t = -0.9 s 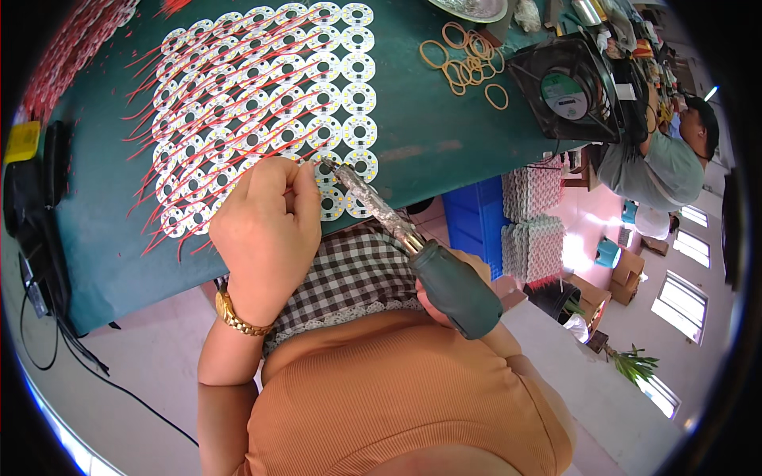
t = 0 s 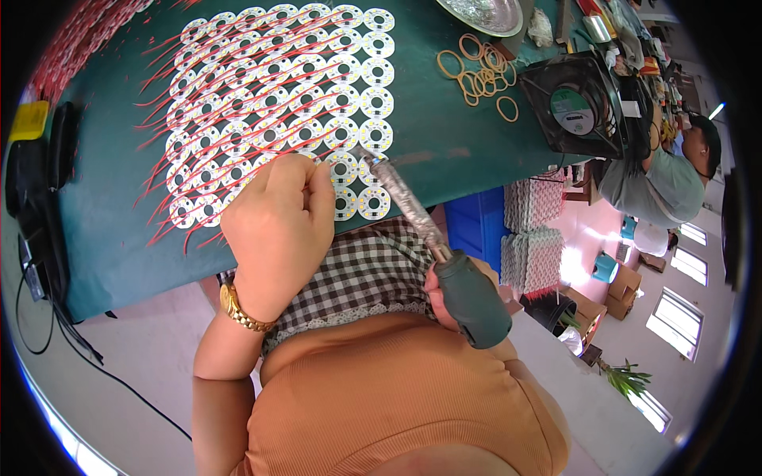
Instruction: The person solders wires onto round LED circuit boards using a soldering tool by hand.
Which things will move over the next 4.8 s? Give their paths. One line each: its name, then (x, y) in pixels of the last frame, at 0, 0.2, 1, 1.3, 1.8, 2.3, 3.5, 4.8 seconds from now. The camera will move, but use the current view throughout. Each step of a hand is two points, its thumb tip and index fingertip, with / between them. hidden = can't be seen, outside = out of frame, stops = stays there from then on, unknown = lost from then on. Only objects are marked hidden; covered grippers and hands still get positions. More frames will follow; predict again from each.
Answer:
soldering iron with dark green handle: (441, 253) (443, 249) (428, 250) (424, 248) (415, 249) (412, 248) (430, 267) (453, 256)
short red wire: (325, 156) (302, 200) (302, 200) (302, 200) (302, 200) (302, 200) (329, 173) hidden
left hand: (320, 167)/(309, 178) (315, 176)/(305, 184) (270, 154)/(261, 145) (276, 161)/(271, 153) (276, 160)/(272, 150) (277, 162)/(275, 152) (321, 194)/(314, 195) (138, 133)/(132, 126)
right hand: (417, 285)/(422, 270) (421, 281)/(426, 271) (418, 292)/(424, 262) (411, 290)/(420, 256) (405, 294)/(419, 256) (404, 293)/(416, 257) (421, 301)/(426, 283) (435, 277)/(436, 276)

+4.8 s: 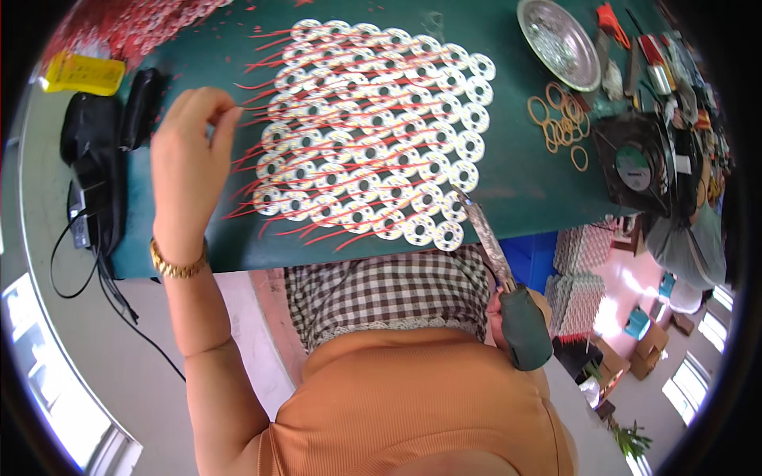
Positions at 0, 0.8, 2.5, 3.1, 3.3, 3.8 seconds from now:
soldering iron with dark green handle: (507, 284) (495, 275) (498, 287) (486, 292) (488, 294) (517, 276)
left hand: (234, 115)/(229, 107) (214, 126)/(205, 127) (405, 205)/(406, 208) (403, 209)/(402, 215) (401, 212)/(403, 217) (408, 202)/(409, 207)
right hand: (487, 302)/(489, 301) (476, 297)/(481, 283) (470, 320)/(475, 298) (470, 322)/(478, 299) (472, 319)/(479, 300) (488, 305)/(494, 305)

